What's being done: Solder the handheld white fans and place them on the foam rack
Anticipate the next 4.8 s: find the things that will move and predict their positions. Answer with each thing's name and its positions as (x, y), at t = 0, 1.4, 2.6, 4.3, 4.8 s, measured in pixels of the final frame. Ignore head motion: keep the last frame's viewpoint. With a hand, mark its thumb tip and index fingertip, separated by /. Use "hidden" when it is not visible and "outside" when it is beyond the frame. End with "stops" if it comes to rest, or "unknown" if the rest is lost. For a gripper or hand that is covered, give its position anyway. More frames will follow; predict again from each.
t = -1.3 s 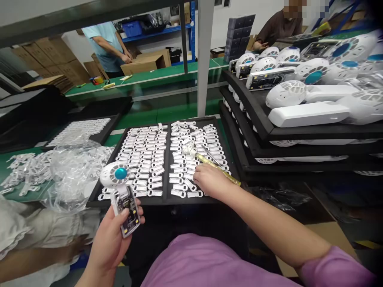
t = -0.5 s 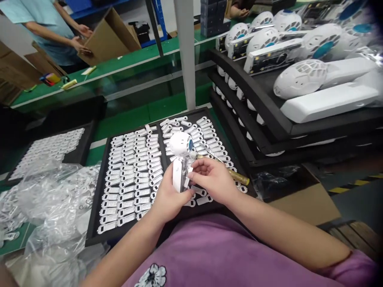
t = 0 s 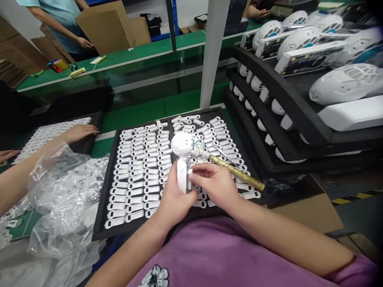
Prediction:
white handheld fan: (183, 159) (181, 140) (187, 153) (221, 74) (221, 74)
padded mallet with yellow handle: (230, 168) (216, 173) (232, 183) (231, 179) (231, 179)
small white plastic cover plate: (190, 177) (187, 160) (188, 168) hidden hidden
left hand: (198, 188)/(185, 159) (199, 172)/(189, 156) (200, 179)/(190, 158) (165, 94)/(160, 89) (251, 151)/(257, 115)
right hand: (189, 177)/(189, 169) (228, 184)/(225, 186) (230, 192)/(225, 192) outside unknown

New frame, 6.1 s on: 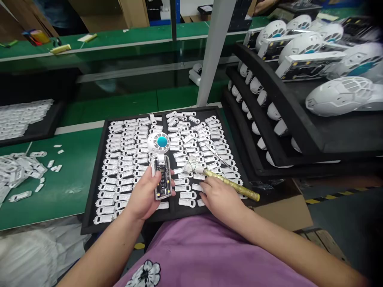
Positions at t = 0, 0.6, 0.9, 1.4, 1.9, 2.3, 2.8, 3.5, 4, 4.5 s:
white handheld fan: (160, 163) (197, 161) (195, 160) (176, 151) (176, 141) (179, 141) (178, 145) (162, 147) (182, 153) (208, 188)
padded mallet with yellow handle: (221, 180) (221, 180) (221, 180) (214, 176) (204, 174) (209, 181) (209, 174) (226, 179) stops
metal tweezers: (218, 156) (218, 156) (218, 156) (218, 156) (218, 156) (218, 156) (218, 156) (216, 150) (223, 141) (221, 165)
small white plastic cover plate: (198, 187) (208, 180) (206, 177) (180, 166) (179, 158) (182, 159) (181, 160) (168, 160) (184, 170) (209, 205)
left hand: (166, 172)/(165, 166) (213, 193)/(198, 156) (212, 189)/(197, 156) (188, 179)/(183, 160) (193, 178)/(183, 154) (198, 182)/(185, 154) (173, 158)/(180, 152) (182, 167)/(173, 150) (197, 181)/(188, 162) (211, 227)/(218, 199)
right hand: (205, 191)/(203, 189) (209, 184)/(209, 174) (206, 181)/(206, 172) (213, 179)/(214, 175) (218, 188)/(214, 185) (221, 193)/(215, 189) (220, 190)/(216, 189) (214, 158)/(214, 158) (224, 146)/(218, 142) (235, 170)/(220, 165)

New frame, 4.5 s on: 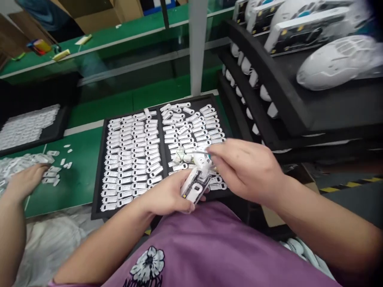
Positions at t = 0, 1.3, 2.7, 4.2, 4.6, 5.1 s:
white handheld fan: (197, 177) (198, 169) (193, 171) stops
metal tweezers: (200, 152) (205, 181) (199, 186) stops
left hand: (195, 212)/(204, 186) (195, 190)/(199, 185) (193, 191)/(196, 181) (191, 193)/(195, 184) (193, 194)/(196, 188) (193, 196)/(197, 186)
right hand: (212, 156)/(201, 153) (216, 191)/(214, 195) (211, 193)/(210, 197) (206, 194)/(209, 198) (211, 196)/(209, 200) (206, 193)/(210, 197)

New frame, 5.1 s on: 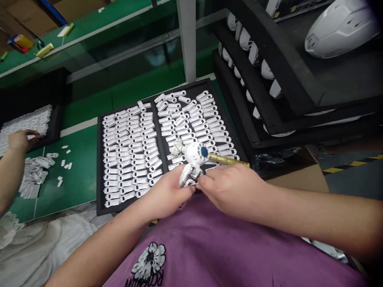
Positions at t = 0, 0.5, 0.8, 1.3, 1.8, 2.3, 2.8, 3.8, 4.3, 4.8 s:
white handheld fan: (193, 164) (192, 164) (192, 164) (195, 167) (198, 172) (173, 163) (168, 157) (152, 139) (148, 131) (158, 124)
padded mallet with yellow handle: (214, 159) (214, 159) (214, 159) (214, 159) (214, 159) (214, 159) (196, 155) (186, 165) (195, 164) (210, 154)
metal tweezers: (197, 180) (197, 180) (197, 180) (198, 184) (198, 187) (206, 132) (214, 138) stops
small white plastic cover plate: hidden hidden hidden hidden hidden (174, 177) (165, 179) (155, 154) (151, 142) (163, 133)
left hand: (193, 187)/(197, 178) (190, 186)/(195, 175) (191, 186)/(195, 174) (193, 188)/(196, 182) (197, 193)/(198, 189) (181, 192)/(178, 163) (167, 172)/(169, 163) (132, 142)/(155, 134) (143, 136)/(155, 131) (172, 142)/(163, 126)
right hand: (206, 184)/(210, 188) (206, 187)/(209, 191) (209, 187)/(209, 191) (214, 190)/(212, 196) (209, 195)/(209, 198) (213, 137)/(206, 128) (202, 161)/(202, 151) (203, 175)/(200, 174) (207, 171)/(206, 170) (213, 158)/(212, 156)

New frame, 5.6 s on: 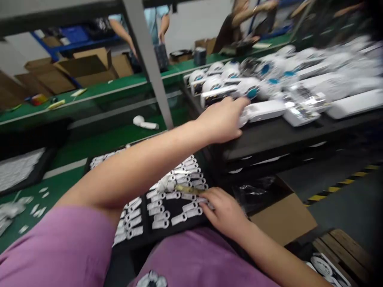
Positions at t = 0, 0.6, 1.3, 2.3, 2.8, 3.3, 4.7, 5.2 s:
white handheld fan: (259, 112) (106, 173) (127, 178) (128, 178) (131, 174) (130, 170) (125, 143) (131, 134)
white handheld fan: (304, 107) (304, 107) (304, 107) (304, 107) (304, 107) (304, 107) (304, 107) (291, 103)
padded mallet with yellow handle: (187, 189) (187, 189) (187, 189) (180, 189) (167, 184) (190, 193) (180, 188) (188, 192)
small white plastic cover plate: hidden hidden (151, 203) (130, 188) (137, 185) (134, 184) (132, 155) hidden
left hand: (240, 130)/(251, 111) (113, 165)/(101, 159) (123, 189)/(125, 174) (135, 198)/(134, 180) (141, 194)/(139, 170) (140, 198)/(138, 174) (136, 144)/(137, 148) (126, 128)/(115, 120)
right hand: (203, 204)/(199, 201) (181, 207)/(179, 206) (155, 201)/(148, 196) (179, 190)/(180, 188) (166, 190)/(166, 187) (162, 197)/(164, 199) (182, 188)/(182, 187) (282, 114)/(306, 103)

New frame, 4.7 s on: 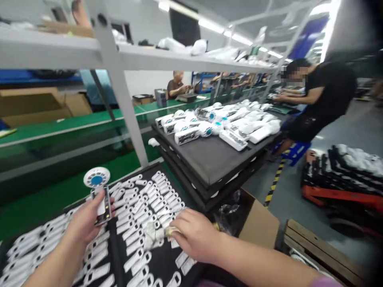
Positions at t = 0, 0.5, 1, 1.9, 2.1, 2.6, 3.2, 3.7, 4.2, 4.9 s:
white handheld fan: (100, 194) (112, 181) stops
white handheld fan: (233, 136) (233, 136) (201, 164) (65, 284) (66, 284) (85, 275) (114, 252) (109, 255) (106, 258) (118, 253)
padded mallet with yellow handle: (169, 232) (179, 233) stops
small white plastic cover plate: hidden hidden hidden hidden hidden (124, 256) (127, 281) (125, 279) (124, 279) outside
left hand: (107, 191)/(109, 195) (96, 174)/(78, 166) (142, 269)/(150, 235) outside outside outside/(93, 281) (124, 285)/(120, 256) (123, 281)/(120, 258) (124, 280)/(122, 259) outside/(130, 261)
right hand: (175, 231)/(174, 229) (233, 143)/(242, 135) unknown

